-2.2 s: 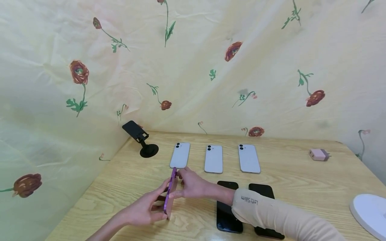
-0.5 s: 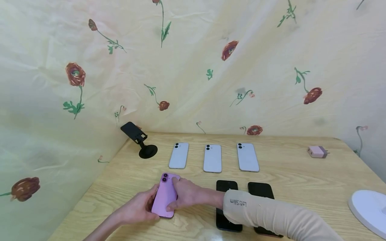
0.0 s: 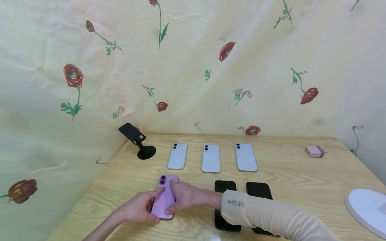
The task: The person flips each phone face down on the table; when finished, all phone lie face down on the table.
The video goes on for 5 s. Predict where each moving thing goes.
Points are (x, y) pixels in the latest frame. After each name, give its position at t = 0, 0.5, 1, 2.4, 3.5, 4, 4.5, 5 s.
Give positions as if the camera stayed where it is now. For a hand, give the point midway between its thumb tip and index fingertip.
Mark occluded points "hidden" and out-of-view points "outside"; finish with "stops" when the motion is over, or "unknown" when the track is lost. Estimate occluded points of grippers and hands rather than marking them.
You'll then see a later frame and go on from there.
blue phone: (226, 206) (226, 206) (226, 206) (226, 206) (227, 205) (226, 201) (222, 199) (219, 198)
left hand: (168, 203) (168, 205) (196, 209) (235, 218) (234, 216) (232, 209) (228, 205) (225, 203)
right hand: (174, 200) (179, 201) (226, 191) (238, 201) (238, 198) (236, 191) (232, 187) (226, 186)

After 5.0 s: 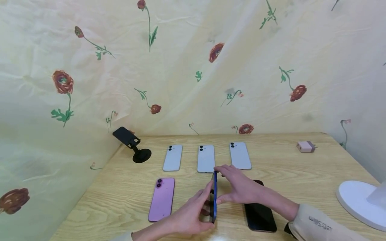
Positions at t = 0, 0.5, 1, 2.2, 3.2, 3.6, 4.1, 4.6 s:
blue phone: (214, 197) (209, 197) (206, 198) (201, 199) stops
left hand: (220, 202) (217, 202) (213, 201) (204, 202) (204, 206) stops
right hand: (220, 184) (214, 186) (213, 193) (212, 200) (211, 200) (211, 201) (212, 201) (216, 198)

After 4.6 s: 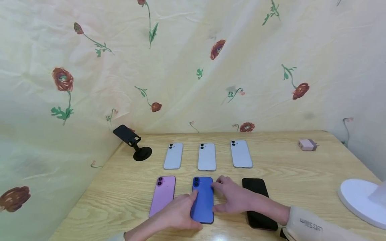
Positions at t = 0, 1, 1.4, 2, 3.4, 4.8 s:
left hand: (206, 207) (254, 215) (264, 214) (269, 217) (269, 217) (268, 208)
right hand: (217, 197) (272, 194) (272, 198) (271, 200) (271, 199) (273, 193)

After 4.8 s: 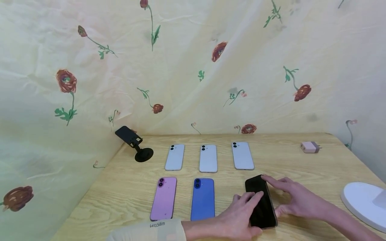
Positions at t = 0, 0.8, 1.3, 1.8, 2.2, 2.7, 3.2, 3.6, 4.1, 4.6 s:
pink phone: (261, 202) (258, 200) (253, 199) (251, 198) (248, 198) (248, 200) (248, 201) (248, 202) (249, 203) hidden
left hand: (270, 210) (266, 206) (265, 208) (262, 204) (259, 203) (256, 203) (254, 203) (254, 205) (254, 207) unknown
right hand: (275, 195) (269, 192) (262, 191) (258, 192) (255, 192) (256, 196) (256, 197) stops

